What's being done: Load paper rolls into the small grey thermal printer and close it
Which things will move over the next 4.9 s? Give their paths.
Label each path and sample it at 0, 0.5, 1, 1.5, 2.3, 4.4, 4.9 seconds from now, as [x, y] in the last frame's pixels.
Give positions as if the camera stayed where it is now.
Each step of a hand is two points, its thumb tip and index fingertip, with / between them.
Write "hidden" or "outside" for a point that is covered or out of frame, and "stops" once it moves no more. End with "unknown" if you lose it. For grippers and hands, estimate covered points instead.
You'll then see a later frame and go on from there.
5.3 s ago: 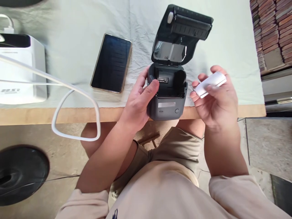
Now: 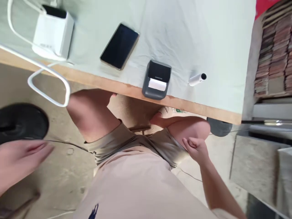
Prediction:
right hand: [175, 141]/[180, 146] [149, 136]/[148, 137] [190, 94]/[192, 86] [186, 86]/[190, 86] [186, 86]/[188, 85] unknown

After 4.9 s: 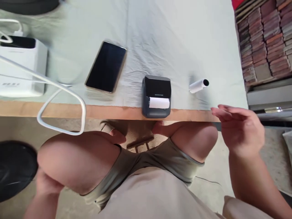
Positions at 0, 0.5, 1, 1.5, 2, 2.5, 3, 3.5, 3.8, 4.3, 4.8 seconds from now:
small grey thermal printer: [156, 97] [157, 96] [162, 93] [163, 86] [162, 84] [163, 87] [157, 84] [150, 83] [150, 82] [149, 83] [157, 83]
white paper roll with wide black core: [199, 86] [199, 86] [199, 86] [199, 86] [199, 86] [199, 86] [199, 86] [199, 86] [199, 86] [206, 78] [222, 69]
white paper roll with narrow core: [159, 103] [159, 103] [165, 109] [164, 104] [158, 100] [163, 89] [229, 67] [179, 81] stops
right hand: [240, 117]/[231, 113] [157, 83]/[162, 77] [160, 96]/[169, 68] [167, 89]/[169, 63] [165, 92]/[178, 54] [170, 87]/[165, 80] [220, 69]/[210, 63] [172, 89]/[171, 77] [200, 79]/[211, 63] [197, 82]/[213, 59] [178, 94]/[178, 78]

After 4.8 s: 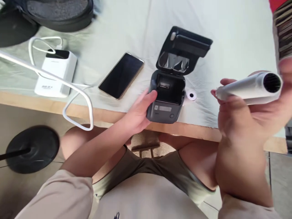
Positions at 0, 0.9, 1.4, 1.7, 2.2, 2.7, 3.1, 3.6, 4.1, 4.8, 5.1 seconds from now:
white paper roll with wide black core: [250, 89] [168, 100] [163, 118] [161, 116] [159, 117] [164, 98] [184, 98] [216, 83] [218, 86] stops
white paper roll with narrow core: [191, 96] [191, 96] [191, 96] [191, 96] [191, 96] [191, 96] [191, 96] [191, 96] [188, 93] [175, 94] [165, 98]
left hand: [161, 85]/[164, 91] [169, 114]/[163, 92] [165, 112]/[159, 87] [160, 92]/[165, 90] [152, 84]/[165, 87] [160, 87]/[166, 90] [162, 90]/[163, 91] [149, 79]/[163, 85] [146, 78]/[163, 86] [158, 86]/[164, 89] [159, 89]/[164, 92]
right hand: [189, 110]/[190, 93] [202, 85]/[205, 72] [168, 97]/[167, 74] [165, 98]/[164, 81] [170, 113]/[167, 85] [187, 88]/[192, 91] [190, 105]/[187, 82] [208, 86]/[216, 80] [179, 99]/[179, 83] [182, 100]/[174, 88] [178, 100]/[171, 105]

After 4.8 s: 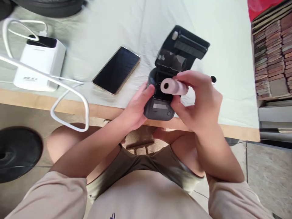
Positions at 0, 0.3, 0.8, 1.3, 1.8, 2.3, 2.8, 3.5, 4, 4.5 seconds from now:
white paper roll with narrow core: [174, 87] [163, 90] [163, 98] [159, 112] [163, 111] [159, 111] [165, 96] [221, 80] [183, 90] [183, 90]
left hand: [155, 81]/[161, 85] [158, 83]/[161, 87] [166, 107]/[157, 86] [153, 76]/[165, 87] [153, 81]/[164, 87] [148, 83]/[160, 85] [160, 85]/[164, 87] [151, 80]/[160, 86] [143, 80]/[157, 82] [146, 78]/[161, 83]
right hand: [179, 94]/[173, 81] [174, 94]/[169, 98] [197, 80]/[210, 44] [162, 99]/[166, 76] [167, 94]/[168, 79] [168, 104]/[167, 76] [185, 82]/[191, 87] [211, 87]/[217, 71] [190, 93]/[198, 77] [199, 83]/[212, 69]

